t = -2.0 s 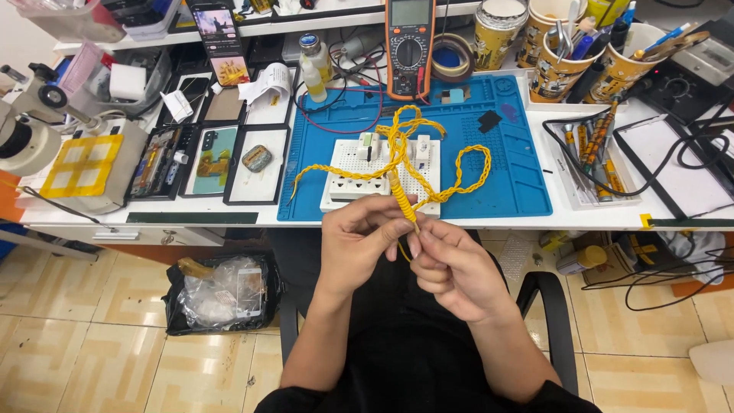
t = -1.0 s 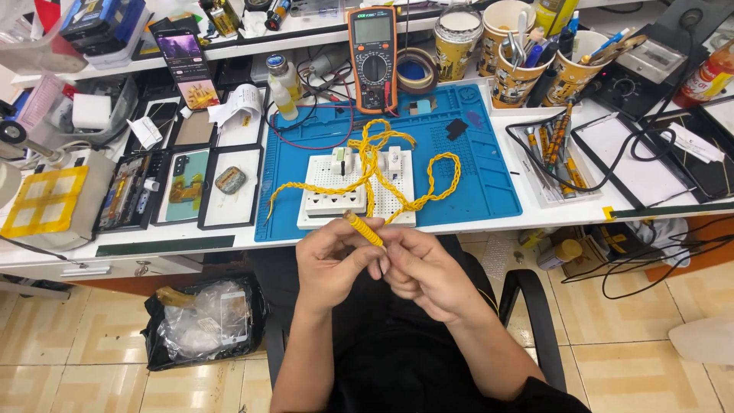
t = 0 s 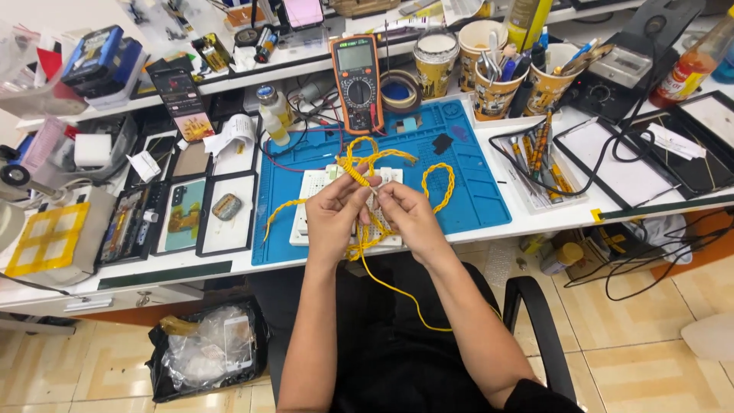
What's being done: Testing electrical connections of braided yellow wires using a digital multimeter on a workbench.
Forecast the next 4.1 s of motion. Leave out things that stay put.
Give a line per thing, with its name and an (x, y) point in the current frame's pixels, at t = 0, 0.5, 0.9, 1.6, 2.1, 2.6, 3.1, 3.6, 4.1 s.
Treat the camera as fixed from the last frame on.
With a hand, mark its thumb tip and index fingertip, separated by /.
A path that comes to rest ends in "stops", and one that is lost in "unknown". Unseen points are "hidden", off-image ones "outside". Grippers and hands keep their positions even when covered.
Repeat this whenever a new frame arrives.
yellow wire coiled around a thin rod: (356, 174) (335, 158) (346, 171) (346, 204) (356, 217) (326, 216) (326, 217) (337, 201) (374, 217)
left hand: (369, 187)/(364, 164) (350, 171)/(341, 150) (363, 182)/(357, 162) (361, 214)/(355, 205) (376, 226)/(370, 216) (354, 217)/(345, 216) (335, 232)/(339, 219) (356, 206)/(353, 207) (387, 237)/(387, 226)
right hand: (381, 192)/(372, 203) (363, 177)/(355, 180) (374, 189)/(370, 188) (370, 231)/(369, 221) (377, 239)/(379, 257) (357, 234)/(351, 227) (351, 243)/(349, 260) (366, 220)/(362, 215) (394, 242)/(399, 260)

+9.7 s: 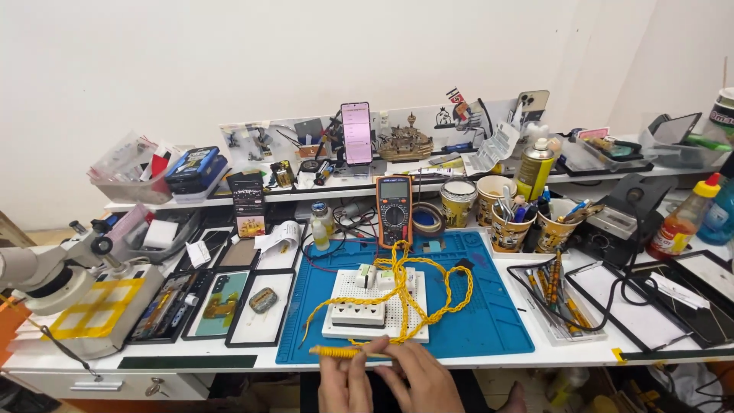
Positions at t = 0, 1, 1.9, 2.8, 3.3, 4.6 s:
yellow wire coiled around a thin rod: (338, 352) (401, 312) (383, 322) (386, 329) (388, 332) (396, 335)
left hand: (360, 350)/(367, 342) (408, 327)/(413, 332) (397, 331)/(403, 327) (402, 334)/(408, 344) (406, 347)/(410, 357) (409, 350)/(413, 349)
right hand: (378, 371)/(380, 347) (415, 339)/(403, 348) (419, 347)/(414, 336) (405, 356)/(403, 350) (409, 367)/(410, 385) (417, 363)/(404, 369)

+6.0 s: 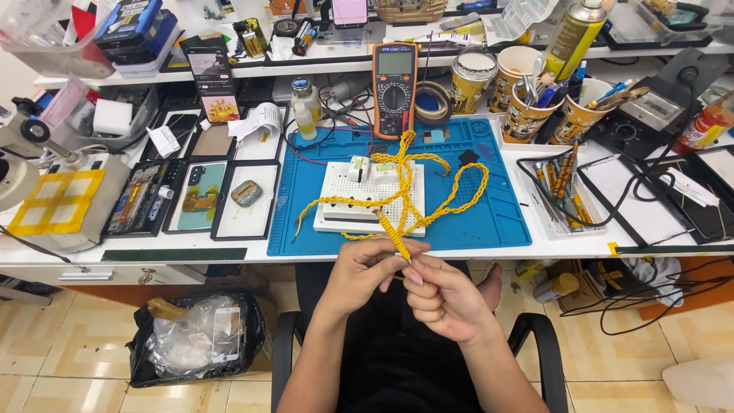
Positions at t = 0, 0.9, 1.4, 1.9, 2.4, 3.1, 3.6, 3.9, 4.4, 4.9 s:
yellow wire coiled around a thin rod: (395, 236) (393, 231) (384, 226) (392, 234) (385, 223) (388, 229) (388, 227) (381, 238) (377, 219) (387, 229)
left hand: (406, 259)/(418, 250) (407, 255)/(416, 238) (404, 240)/(397, 240) (403, 253)/(405, 248) (407, 240)/(402, 246) (406, 249)/(417, 246) (405, 241)/(413, 239) (398, 259)/(406, 250) (397, 235)/(398, 241) (410, 247)/(411, 251)
right hand: (412, 262)/(422, 282) (413, 267)/(403, 267) (405, 247)/(399, 246) (411, 264)/(417, 280) (410, 256)/(412, 246) (408, 256)/(399, 275) (409, 252)/(401, 257) (400, 260)/(397, 281) (399, 254)/(401, 244) (410, 257)/(410, 273)

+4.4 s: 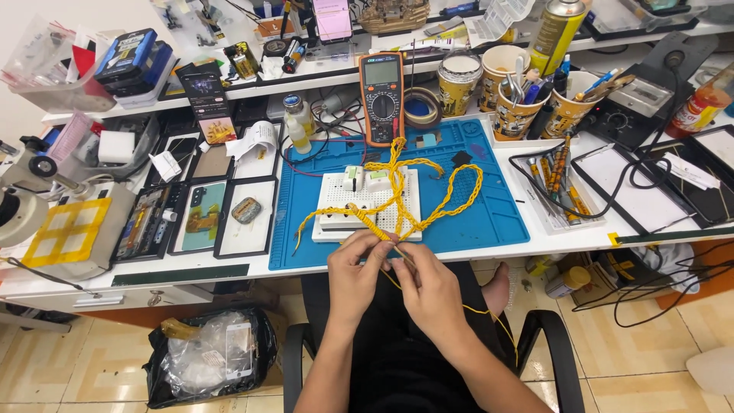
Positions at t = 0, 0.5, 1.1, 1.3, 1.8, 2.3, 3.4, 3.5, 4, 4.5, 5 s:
yellow wire coiled around a thin rod: (370, 225) (381, 234) (379, 237) (381, 237) (380, 229) (382, 237) (381, 231) (381, 231) (377, 234) (382, 236) (377, 227)
left hand: (390, 240)/(393, 245) (404, 251)/(406, 255) (407, 249)/(404, 254) (400, 257)/(404, 255) (403, 246)/(401, 251) (401, 259)/(408, 259) (391, 252)/(403, 252) (393, 253)/(407, 244) (391, 254)/(399, 250) (399, 250)/(399, 262) (395, 247)/(394, 253)
right hand: (395, 258)/(396, 248) (406, 261)/(407, 277) (406, 260)/(401, 277) (404, 264)/(409, 280) (406, 261)/(408, 254) (402, 266)/(407, 284) (403, 262)/(406, 277) (403, 264)/(408, 280) (399, 260)/(392, 284) (414, 253)/(400, 266) (405, 255)/(398, 275)

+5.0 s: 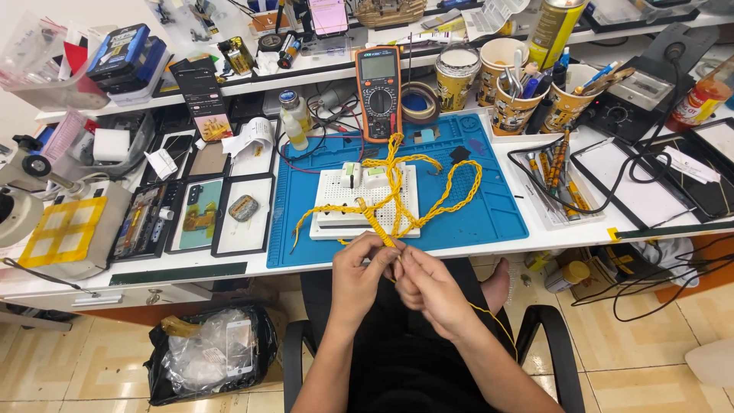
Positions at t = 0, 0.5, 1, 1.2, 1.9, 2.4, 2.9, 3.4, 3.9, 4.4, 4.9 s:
yellow wire coiled around a thin rod: (377, 226) (359, 198) (374, 207) (382, 212) (378, 213) (383, 218) (384, 215) (379, 225) (368, 237) (371, 235) (378, 231)
left hand: (396, 246)/(395, 252) (384, 212)/(385, 222) (394, 224)/(389, 229) (397, 233)/(393, 232) (399, 230)/(400, 233) (398, 237)/(402, 237) (399, 233)/(404, 235) (395, 244)/(400, 236) (386, 257)/(382, 241) (395, 251)/(389, 240) (402, 252)/(391, 228)
right hand: (406, 254)/(399, 274) (390, 224)/(390, 224) (398, 233)/(388, 239) (405, 238)/(402, 252) (404, 241)/(400, 246) (405, 245)/(400, 258) (409, 241)/(407, 242) (404, 252)/(396, 266) (398, 265)/(400, 274) (405, 264)/(401, 268) (404, 260)/(409, 276)

